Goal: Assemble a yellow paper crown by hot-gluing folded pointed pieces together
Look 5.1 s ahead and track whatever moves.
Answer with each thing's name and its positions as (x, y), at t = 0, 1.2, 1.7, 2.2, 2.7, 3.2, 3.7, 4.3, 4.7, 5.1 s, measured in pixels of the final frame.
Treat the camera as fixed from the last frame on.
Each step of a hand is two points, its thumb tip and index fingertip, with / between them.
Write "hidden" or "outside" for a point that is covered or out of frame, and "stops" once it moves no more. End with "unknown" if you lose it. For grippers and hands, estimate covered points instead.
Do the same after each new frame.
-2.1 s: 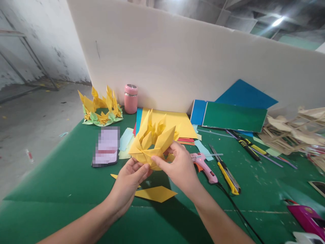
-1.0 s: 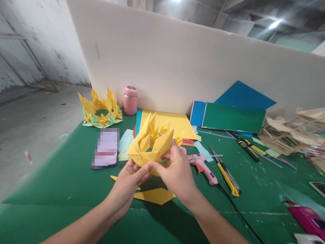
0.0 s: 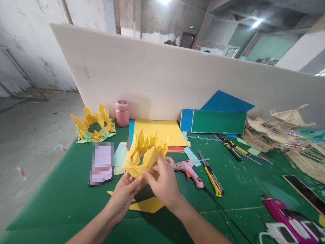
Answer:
yellow paper crown: (144, 155) (152, 147) (151, 151) stops
pink hot glue gun: (189, 171) (188, 167) (187, 168) (187, 175) (178, 176) (176, 174) (177, 174) (179, 174) (179, 174) (184, 169)
small folded yellow paper diamond: (111, 193) (111, 193) (111, 193) (135, 197) (148, 178) (148, 179) (146, 177) (143, 173) stops
left hand: (144, 174)/(141, 164) (143, 156)/(142, 151) (131, 186)/(131, 177) (140, 185)/(140, 187) (149, 174)/(145, 171) (150, 174)/(146, 172) (147, 171)/(144, 170) (145, 169)/(141, 168) stops
right hand: (146, 170)/(147, 156) (190, 172)/(192, 168) (186, 172)/(190, 170) (184, 181)/(186, 175) (173, 184)/(168, 183) (178, 177)/(177, 192) (179, 177)/(183, 193) (180, 177)/(186, 192) (180, 178)/(182, 193) (181, 181)/(183, 171)

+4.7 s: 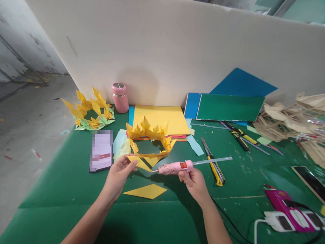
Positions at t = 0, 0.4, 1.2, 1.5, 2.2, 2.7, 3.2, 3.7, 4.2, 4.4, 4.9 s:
pink hot glue gun: (178, 167) (184, 162) (184, 160) (186, 172) stops
small folded yellow paper diamond: (140, 163) (140, 163) (143, 169) (148, 173) (149, 164) (153, 161) (152, 158) (151, 146) (146, 149) stops
left hand: (140, 160)/(137, 158) (140, 160)/(138, 158) (143, 164)/(138, 163) (148, 171)/(141, 168) (131, 156)/(130, 161) (140, 163)/(138, 158) (137, 160)/(137, 157) (142, 165)/(140, 156) (143, 164)/(140, 156) (143, 165)/(139, 157) (143, 166)/(138, 159)
right hand: (179, 170)/(181, 183) (180, 172)/(183, 161) (187, 156)/(195, 165) (164, 165)/(162, 169) (153, 157)/(152, 161) (157, 151)/(158, 156) (159, 148)/(159, 150) (158, 139)/(157, 143) (152, 143)/(151, 148) (152, 143)/(149, 148) (150, 143)/(148, 148)

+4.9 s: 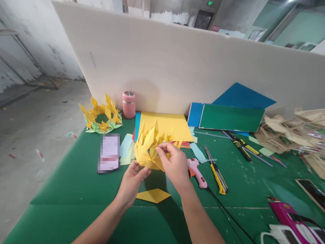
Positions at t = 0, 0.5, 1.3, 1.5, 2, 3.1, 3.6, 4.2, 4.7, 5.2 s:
left hand: (152, 167)/(146, 161) (151, 167)/(145, 161) (149, 165)/(143, 162) (149, 165)/(144, 160) (149, 165)/(144, 161) (148, 165)/(145, 160) (148, 165)/(148, 163) (147, 164)/(148, 164) (146, 164)/(146, 163) (146, 161)/(146, 158)
right hand: (159, 146)/(156, 151) (158, 148)/(156, 153) (159, 148)/(158, 152) (158, 149)/(157, 154) (153, 161)/(154, 147) (154, 162)/(153, 139) (152, 164)/(150, 137) (150, 164)/(149, 135) (167, 178)/(160, 178) (168, 184)/(161, 185)

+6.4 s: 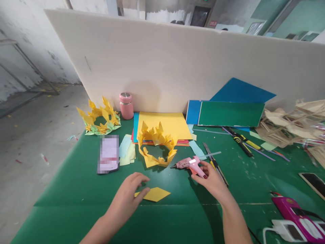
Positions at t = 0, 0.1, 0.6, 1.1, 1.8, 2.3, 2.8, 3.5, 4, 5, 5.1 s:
pink hot glue gun: (191, 165) (189, 168) (190, 171) (183, 169) (172, 169) (173, 170) (174, 170) (176, 169) (186, 167) (221, 143) (223, 142)
large folded yellow paper diamond: (154, 195) (154, 195) (151, 190) (139, 172) (142, 167) (141, 166) (137, 163) stops
left hand: (147, 187)/(149, 183) (152, 194)/(157, 184) (149, 193)/(150, 194) (143, 163)/(145, 172) (146, 165)/(144, 167) (145, 165)/(143, 166) (141, 162)/(139, 165) stops
right hand: (192, 173)/(196, 163) (191, 175)/(192, 166) (189, 179)/(185, 168) (180, 175)/(177, 180) (170, 176)/(171, 184) (171, 175)/(171, 169) (172, 175)/(164, 170) (173, 175)/(165, 170) (189, 170)/(184, 167) (220, 154)/(222, 141) (222, 152)/(222, 141)

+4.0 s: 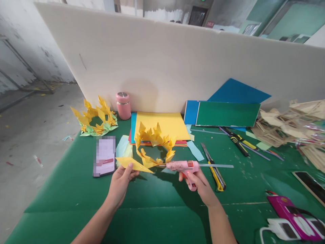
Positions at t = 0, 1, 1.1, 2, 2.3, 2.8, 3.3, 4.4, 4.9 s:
pink hot glue gun: (185, 168) (219, 144) (221, 143) (214, 148) stops
large folded yellow paper diamond: (133, 164) (134, 166) (133, 166) (151, 182) (159, 187) (157, 173) (164, 160) (159, 142) (158, 143)
left hand: (136, 163)/(135, 165) (137, 164)/(135, 166) (137, 163)/(136, 166) (154, 184)/(156, 175) (157, 187)/(161, 185) (145, 167)/(144, 166) (152, 160)/(150, 159) (154, 162)/(151, 151) (152, 160)/(149, 154)
right hand: (188, 171)/(182, 168) (218, 154)/(220, 141) (220, 152)/(220, 141) (173, 171)/(167, 166) (156, 177)/(153, 180) (160, 166)/(158, 172) (167, 151)/(171, 160) (162, 130)/(165, 137) (162, 132)/(164, 139)

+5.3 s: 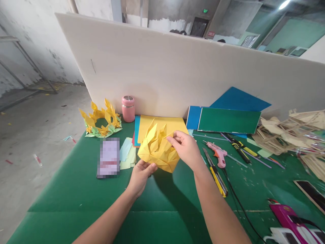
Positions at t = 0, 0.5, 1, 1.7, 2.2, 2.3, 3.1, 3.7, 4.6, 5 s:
yellow paper crown: (158, 148) (158, 148) (158, 148) (159, 148) (159, 148) (159, 149) (160, 146) (159, 145) (157, 138) (157, 117)
large folded yellow paper diamond: (164, 146) (165, 146) (165, 145) (166, 147) (166, 151) (165, 150) (161, 151) (159, 151) hidden hidden
left hand: (157, 163)/(154, 157) (155, 161)/(152, 157) (155, 161)/(152, 157) (155, 162)/(152, 159) (154, 162)/(152, 158) (154, 161)/(152, 157) (155, 161)/(153, 153) (155, 160)/(152, 152) (153, 156)/(148, 148) (149, 127)/(151, 125)
right hand: (167, 137)/(169, 143) (168, 138)/(170, 144) (162, 147)/(166, 142) (163, 153)/(167, 135) (161, 155)/(160, 156) (160, 155)/(159, 150) (160, 155)/(157, 142) (160, 155)/(153, 136) (192, 159)/(190, 161) (176, 167)/(173, 171)

